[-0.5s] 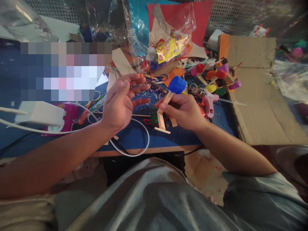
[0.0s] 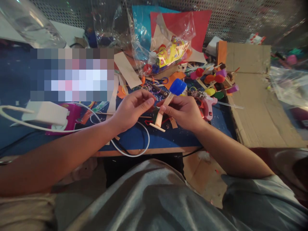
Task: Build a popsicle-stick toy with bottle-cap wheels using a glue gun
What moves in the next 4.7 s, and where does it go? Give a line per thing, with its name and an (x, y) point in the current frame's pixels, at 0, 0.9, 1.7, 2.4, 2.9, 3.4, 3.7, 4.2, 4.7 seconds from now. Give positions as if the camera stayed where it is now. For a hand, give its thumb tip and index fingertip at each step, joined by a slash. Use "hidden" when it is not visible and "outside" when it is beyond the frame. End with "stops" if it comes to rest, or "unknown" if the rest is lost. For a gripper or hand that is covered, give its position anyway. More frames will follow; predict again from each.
popsicle-stick toy with blue and green bottle-cap wheels: (163, 108) (153, 105) (148, 105) (144, 99) (149, 103) (148, 106) (149, 107) (154, 116) (152, 116)
bundle of short wooden sticks: hidden (165, 109) (165, 109) (165, 109) (162, 107) (164, 105) (168, 89) (160, 102) (158, 104)
left hand: (158, 100)/(153, 102) (160, 103)/(155, 102) (158, 97)/(147, 102) (153, 91)/(141, 91) (161, 101)/(145, 99) (160, 103)/(142, 97) (163, 108)/(145, 102) (165, 117)/(152, 107) (166, 113)/(157, 106)
right hand: (157, 112)/(156, 107) (170, 96)/(171, 117) (161, 113)/(179, 118) (209, 64)/(210, 76) (161, 111)/(170, 108) (165, 100)/(165, 103) (172, 83)/(172, 86) (165, 99)/(162, 102) (160, 105)/(160, 105)

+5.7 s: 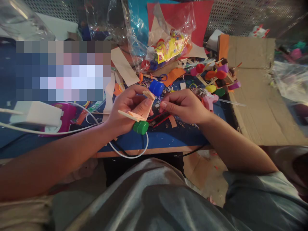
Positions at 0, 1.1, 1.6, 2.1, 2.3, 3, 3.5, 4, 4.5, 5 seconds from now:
popsicle-stick toy with blue and green bottle-cap wheels: (146, 110) (139, 103) (144, 109) (146, 112) (146, 113) (151, 121) (152, 116) (151, 115) stops
bundle of short wooden sticks: (149, 94) (136, 82) (141, 89) (145, 91) (147, 90) (164, 105) (168, 98) (167, 100) (166, 106) (164, 99)
pink hot glue gun: (211, 98) (211, 98) (244, 86) hidden hidden (199, 87) (209, 81) (203, 81) (195, 84) (192, 83)
left hand: (156, 101)/(151, 98) (149, 89)/(140, 90) (154, 97)/(146, 95) (156, 99)/(149, 99) (156, 99)/(149, 101) (168, 119)/(157, 113) (164, 114)/(158, 107) (165, 112)/(155, 106) (161, 103)/(145, 101) (158, 103)/(154, 98)
right hand: (158, 108)/(162, 112) (216, 81)/(225, 86) unknown

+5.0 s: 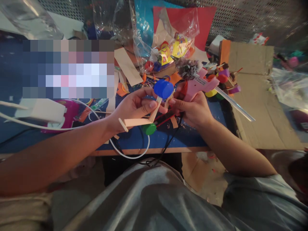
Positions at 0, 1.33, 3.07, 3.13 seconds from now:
popsicle-stick toy with blue and green bottle-cap wheels: (154, 112) (147, 101) (153, 114) (154, 116)
bundle of short wooden sticks: (169, 99) (151, 92) (158, 103) (159, 104)
left hand: (164, 103)/(158, 98) (153, 92)/(140, 90) (166, 110)/(151, 104) (166, 112)/(151, 106)
right hand: (168, 101)/(177, 92) (189, 108)/(181, 88) (172, 103)/(172, 94) (170, 105)/(171, 92)

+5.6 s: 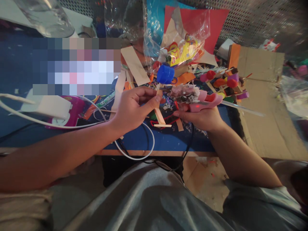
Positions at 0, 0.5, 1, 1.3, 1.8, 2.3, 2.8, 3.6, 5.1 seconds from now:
pink hot glue gun: hidden hidden (203, 98) (203, 98) (204, 98) (203, 99) (204, 98) (204, 98) (207, 78)

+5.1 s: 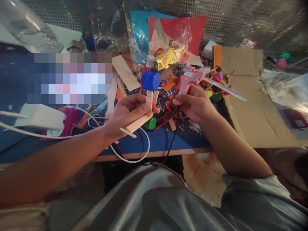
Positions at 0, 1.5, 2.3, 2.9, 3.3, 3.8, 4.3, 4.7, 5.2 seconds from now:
popsicle-stick toy with blue and green bottle-cap wheels: (147, 109) (154, 109) (160, 117) stops
bundle of short wooden sticks: (155, 97) (176, 97) (172, 100) (170, 101) stops
pink hot glue gun: (189, 80) (211, 81) (218, 94) (214, 95) (211, 96) (210, 96) (208, 98) (207, 96) (206, 96)
left hand: (156, 105)/(148, 106) (166, 112)/(154, 108) (170, 122)/(162, 114) stops
right hand: (173, 97)/(177, 88) (174, 96)/(184, 86) (170, 100)/(175, 99) (168, 101)/(173, 100) (166, 103)/(173, 100) (167, 101)/(168, 101) (165, 103)/(169, 98) (166, 101)/(167, 100) (165, 102)/(167, 100)

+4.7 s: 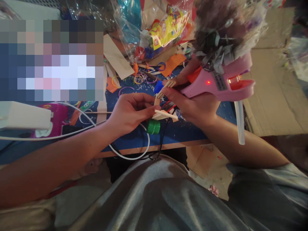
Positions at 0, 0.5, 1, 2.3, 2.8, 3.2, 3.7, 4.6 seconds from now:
pink hot glue gun: (217, 77) (214, 77) (216, 80) (215, 83) (213, 84) (213, 84) (213, 85) (217, 87)
right hand: (162, 88)/(164, 86) (161, 90)/(163, 86) (161, 92)/(162, 92) (160, 92)/(162, 93) (158, 93)/(160, 93) (158, 92)/(161, 93) (158, 92)/(160, 99) (159, 91)/(162, 93)

